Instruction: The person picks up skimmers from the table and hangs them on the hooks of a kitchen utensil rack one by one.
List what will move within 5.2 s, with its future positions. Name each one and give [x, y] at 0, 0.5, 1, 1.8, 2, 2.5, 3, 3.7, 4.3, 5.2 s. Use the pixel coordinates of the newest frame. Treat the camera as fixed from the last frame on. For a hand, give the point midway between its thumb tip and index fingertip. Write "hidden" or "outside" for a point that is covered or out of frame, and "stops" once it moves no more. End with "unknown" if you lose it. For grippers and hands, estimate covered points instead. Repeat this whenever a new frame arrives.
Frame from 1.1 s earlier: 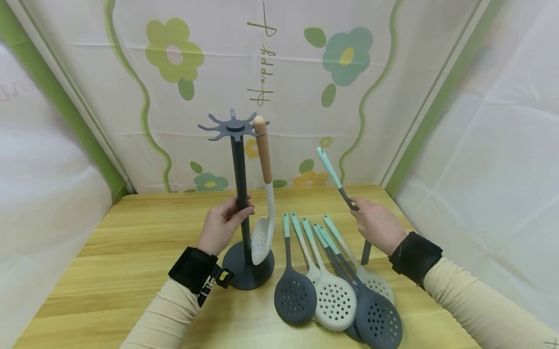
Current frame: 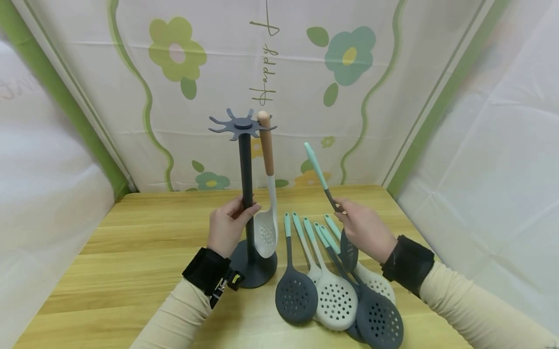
small dark skimmer with mint handle: [333, 203] [325, 201] [318, 199] [313, 195] [313, 192] [310, 186] [308, 183] [308, 187] [307, 189] [294, 190]
right hand: [337, 209] [329, 207] [322, 206] [315, 204] [315, 201] [311, 193] [309, 190] [309, 194] [306, 196] [295, 199]

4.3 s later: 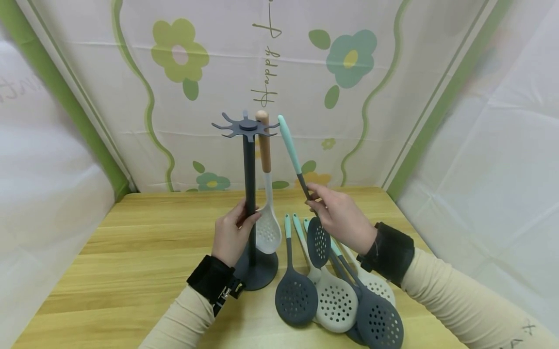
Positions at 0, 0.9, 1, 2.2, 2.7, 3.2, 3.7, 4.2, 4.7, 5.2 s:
small dark skimmer with mint handle: [307, 191] [295, 192] [294, 192] [282, 194] stops
right hand: [307, 197] [296, 200] [295, 201] [285, 209] [291, 213] [301, 218] [315, 223] [328, 226] [333, 231] [332, 240]

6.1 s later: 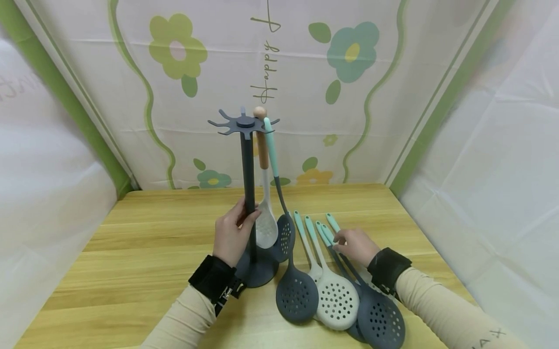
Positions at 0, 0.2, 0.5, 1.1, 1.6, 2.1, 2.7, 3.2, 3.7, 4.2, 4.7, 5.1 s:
large dark skimmer with mint handle: [357, 276] [357, 276] [357, 276] [357, 276] [357, 276] [356, 274] [359, 273] [359, 272] [356, 269] [351, 264] [348, 263] [347, 260]
right hand: [335, 248] [336, 249] [337, 250] [340, 256] [341, 262] [341, 263] [342, 257] [341, 255] [339, 248] [333, 244] [331, 243] [329, 240]

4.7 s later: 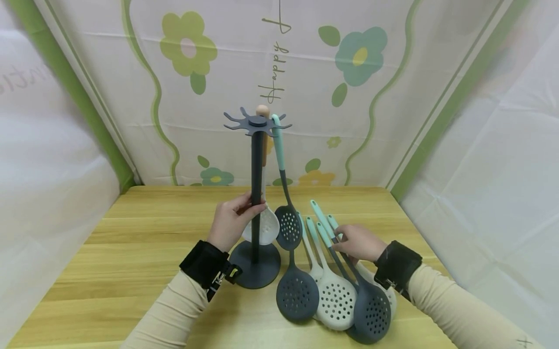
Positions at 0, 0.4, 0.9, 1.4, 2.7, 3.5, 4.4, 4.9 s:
large dark skimmer with mint handle: [350, 264] [349, 260] [345, 255] [340, 247] [337, 239] [335, 235] [332, 231] [330, 230]
right hand: [333, 244] [331, 240] [330, 235] [327, 228] [325, 222] [323, 219] [319, 216] [316, 215]

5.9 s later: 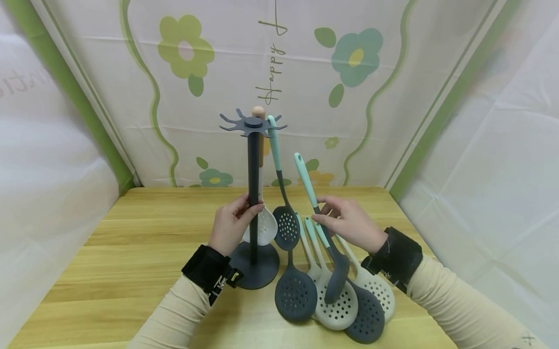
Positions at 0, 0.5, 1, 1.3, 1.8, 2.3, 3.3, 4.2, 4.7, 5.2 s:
large dark skimmer with mint handle: [324, 226] [323, 225] [322, 223] [321, 223] [320, 223] [320, 223] [317, 219] [314, 216] [313, 214] [311, 209]
right hand: [312, 211] [312, 211] [313, 211] [312, 211] [312, 211] [311, 211] [309, 207] [307, 202] [306, 200] [305, 196]

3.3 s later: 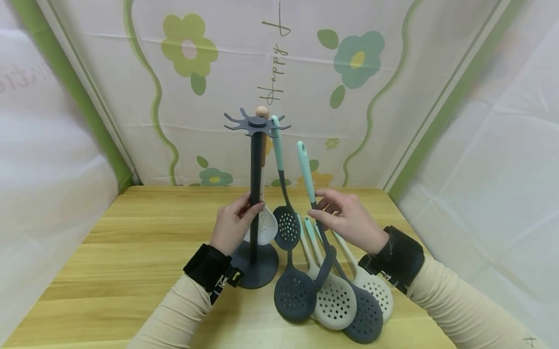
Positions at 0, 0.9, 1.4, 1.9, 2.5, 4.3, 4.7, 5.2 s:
large dark skimmer with mint handle: [319, 219] [316, 216] [315, 214] [313, 209] [312, 205] [308, 201] stops
right hand: [310, 207] [309, 202] [308, 201] [307, 196] [306, 192] [301, 189] stops

